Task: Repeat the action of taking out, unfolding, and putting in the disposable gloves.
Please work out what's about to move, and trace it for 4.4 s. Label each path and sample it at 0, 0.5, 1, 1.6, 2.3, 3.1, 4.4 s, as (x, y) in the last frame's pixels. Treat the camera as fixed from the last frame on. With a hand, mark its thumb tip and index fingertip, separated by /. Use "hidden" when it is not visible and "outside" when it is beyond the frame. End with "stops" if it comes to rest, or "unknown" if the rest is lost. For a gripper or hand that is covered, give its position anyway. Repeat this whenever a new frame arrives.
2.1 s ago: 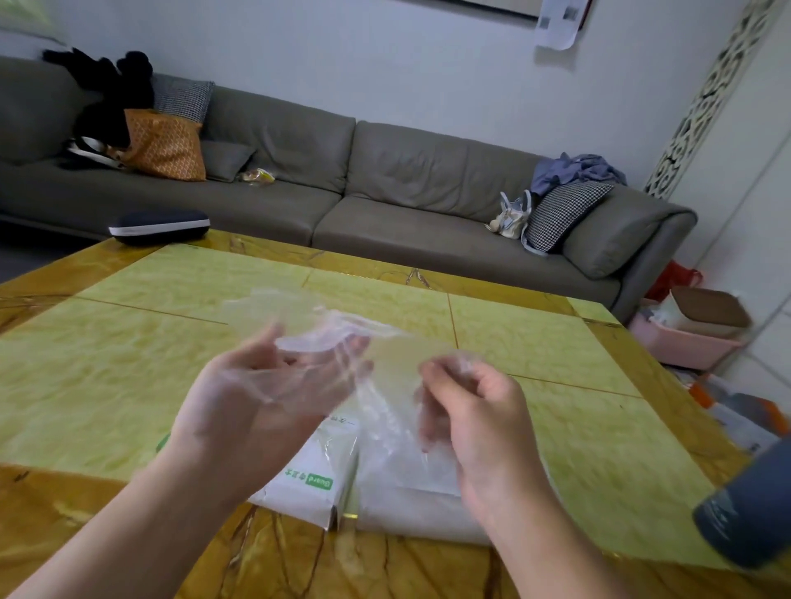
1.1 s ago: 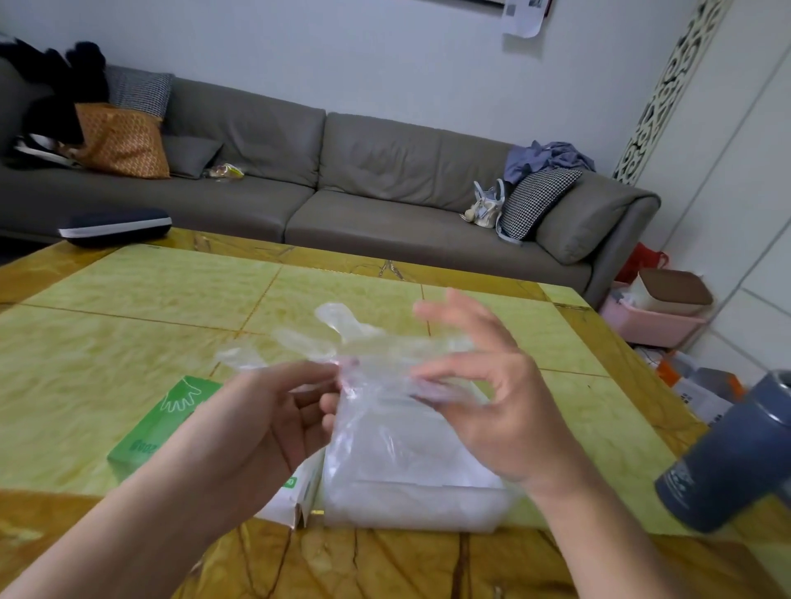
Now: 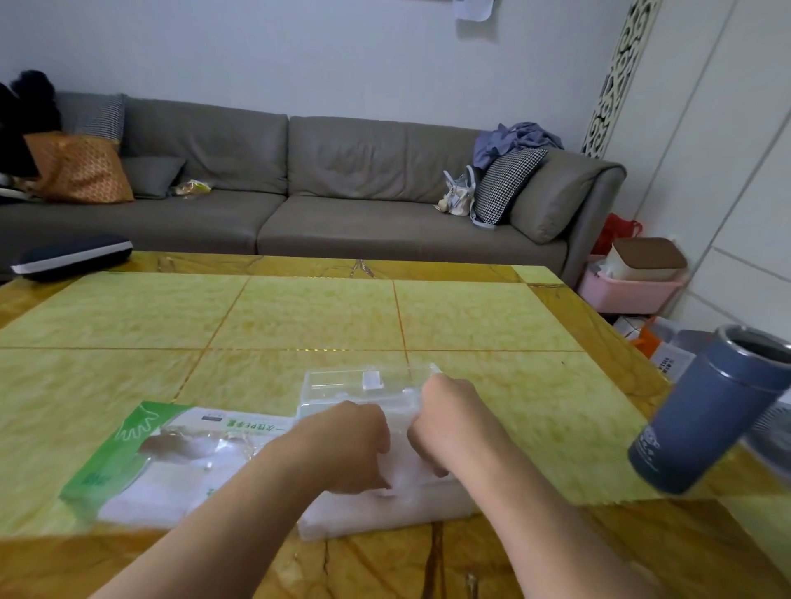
green and white glove box: (185, 467) (185, 467) (185, 467) (185, 467) (185, 467) (165, 493) (164, 463)
clear disposable glove: (402, 438) (410, 448) (389, 464) (383, 462) hidden hidden hidden
clear disposable glove: hidden hidden hidden hidden hidden (222, 444) (185, 329)
left hand: (386, 479)/(389, 446) (393, 481)/(395, 460) (367, 448)/(370, 466) (344, 469)/(350, 469) (220, 403)/(227, 409) (189, 446)/(208, 453) (154, 344)/(160, 324)
right hand: (443, 436)/(437, 426) (431, 383)/(433, 394) (399, 461)/(402, 464) (393, 491)/(405, 474) (382, 402)/(374, 412) (257, 462)/(216, 465) (246, 444)/(224, 429)

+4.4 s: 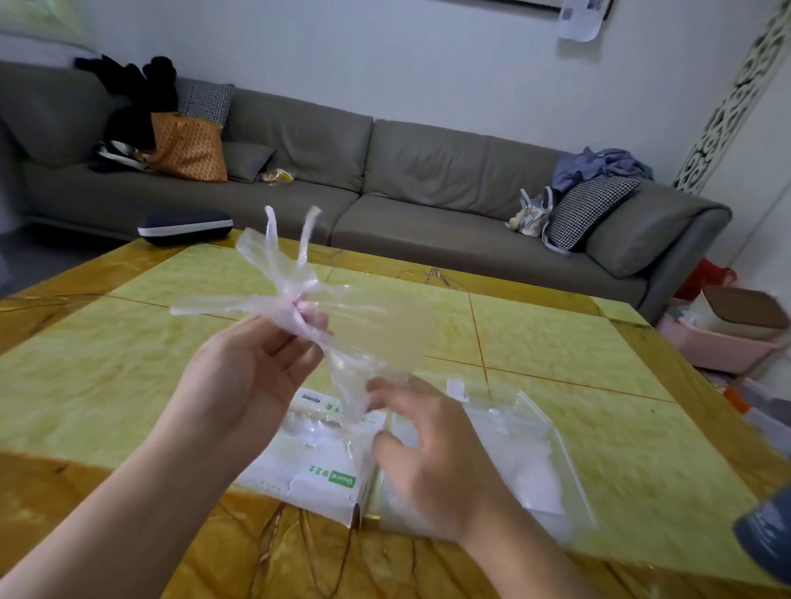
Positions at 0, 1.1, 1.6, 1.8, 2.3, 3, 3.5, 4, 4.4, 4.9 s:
green and white glove box: (303, 455) (303, 455) (303, 455) (303, 455) (303, 455) (303, 455) (303, 455) (303, 455) (303, 455) (286, 457)
clear disposable glove: (328, 315) (425, 392) (486, 361) (488, 418) (493, 459) (498, 476) (475, 480) (471, 474) hidden hidden
left hand: (300, 324)/(308, 307) (402, 387)/(436, 393) (424, 339)/(479, 362) (493, 385)/(525, 380) (456, 470)/(472, 460) (480, 499)/(468, 481) (453, 460)/(460, 451) (442, 483)/(447, 474) (458, 418)/(471, 417) (278, 420)/(278, 440)
right hand: (372, 435)/(350, 416) (515, 369)/(519, 306) (522, 388)/(539, 408) (522, 417)/(527, 437) (537, 465)/(533, 463) (526, 425)/(507, 433) (484, 475)/(496, 483) (509, 494)/(499, 487) (510, 451)/(497, 453) (365, 461)/(329, 458)

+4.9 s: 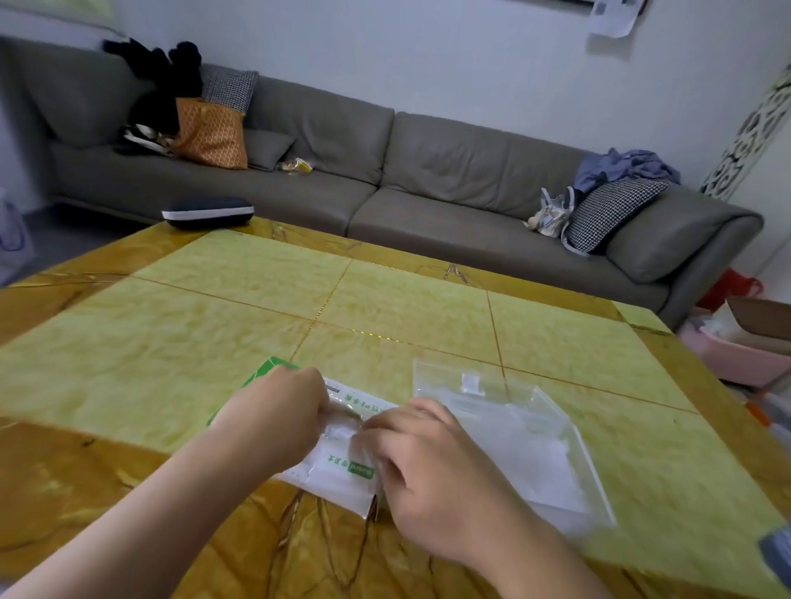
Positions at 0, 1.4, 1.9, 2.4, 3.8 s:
green and white glove box: (324, 445) (330, 447) (367, 438) stops
clear disposable glove: (340, 416) (373, 353) (356, 334) (450, 358) (516, 471)
left hand: (300, 408)/(299, 427) (335, 305)/(347, 299) unknown
right hand: (388, 453)/(351, 449) (385, 462)/(348, 443) (441, 383)/(428, 382) (528, 365)/(529, 366) (562, 419)/(558, 415)

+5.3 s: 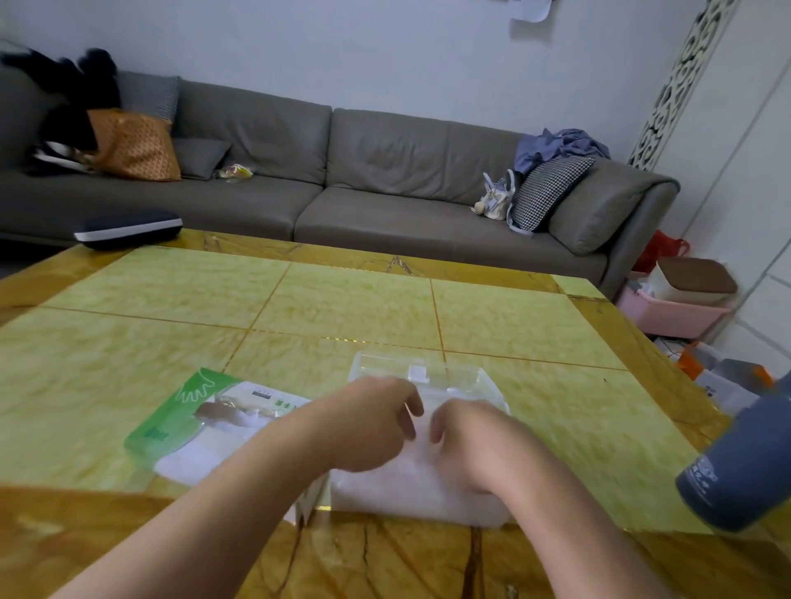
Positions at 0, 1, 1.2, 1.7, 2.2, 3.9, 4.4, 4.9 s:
green and white glove box: (216, 435) (225, 456) (233, 456) (233, 463) (243, 464) (220, 436) stops
clear disposable glove: hidden (269, 422) (270, 420) (260, 420) (260, 409) (334, 330) (339, 374) (370, 359)
left hand: (390, 420)/(418, 414) (229, 424)/(223, 445) (250, 416)/(242, 439) (253, 385)/(257, 392) (269, 378)/(274, 386) (202, 275)/(311, 328) (343, 414)/(368, 382) (355, 408)/(376, 401)
right hand: (453, 448)/(437, 441) (303, 475)/(269, 457) (301, 477)/(267, 455) (300, 477)/(264, 456) (298, 476)/(266, 458) (421, 339)/(449, 307) (409, 362)/(415, 344) (473, 336)/(449, 312)

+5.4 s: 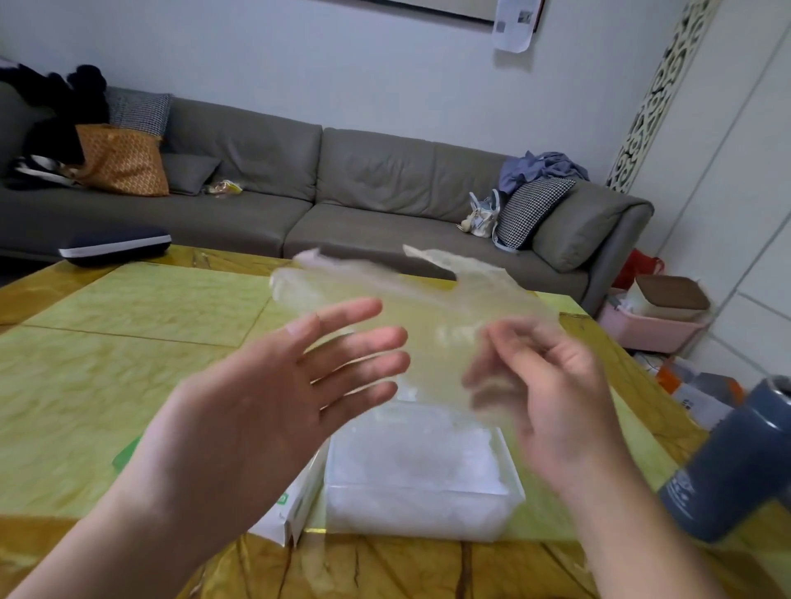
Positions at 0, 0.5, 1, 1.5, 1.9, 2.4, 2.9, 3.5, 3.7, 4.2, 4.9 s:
green and white glove box: (282, 500) (282, 500) (282, 500) (282, 500) (282, 500) (282, 500) (282, 500) (244, 434) (252, 460) (242, 471) (192, 445)
clear disposable glove: (420, 321) (448, 436) (444, 449) (426, 482) (425, 481) (424, 483) hidden hidden hidden hidden hidden
clear disposable glove: (271, 425) (271, 425) (271, 425) (271, 425) (271, 425) (271, 425) (271, 425) (263, 351) (280, 380) (245, 373) (322, 432)
left hand: (314, 330)/(373, 317) (405, 421)/(433, 425) (416, 486)/(417, 468) (414, 481)/(408, 479) (394, 469)/(417, 477) (405, 485)/(427, 470) (369, 409)/(403, 402) (259, 351)/(256, 362) (271, 379)/(262, 388) (218, 307)/(228, 338) (330, 378)/(324, 380)
right hand: (493, 332)/(483, 340) (463, 415)/(463, 429) (482, 431)/(490, 452) (443, 449)/(441, 457) (430, 491)/(436, 492) (445, 482)/(430, 479) (461, 438)/(451, 453) (418, 423)/(393, 423) (312, 454)/(283, 402) (300, 465)/(281, 457) (397, 380)/(397, 381)

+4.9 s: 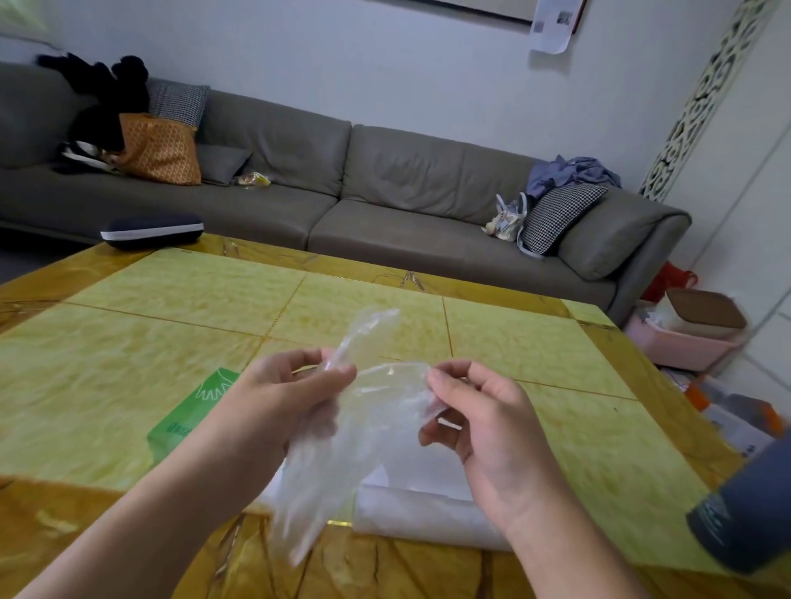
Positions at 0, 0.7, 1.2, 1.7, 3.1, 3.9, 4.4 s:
clear disposable glove: (352, 426) (364, 389) (388, 384) (426, 377) (469, 452) (446, 466) (441, 481)
left hand: (364, 373)/(356, 375) (357, 363)/(367, 364) (354, 358)/(356, 372) (364, 351)/(363, 376) (459, 502)/(469, 458) (450, 461)/(439, 476) (432, 486)/(436, 485)
right hand: (429, 380)/(428, 381) (392, 404)/(389, 401) (463, 344)/(434, 352) (502, 397)/(501, 397) (542, 436)/(535, 435) (492, 482)/(485, 495) (483, 500)/(461, 496)

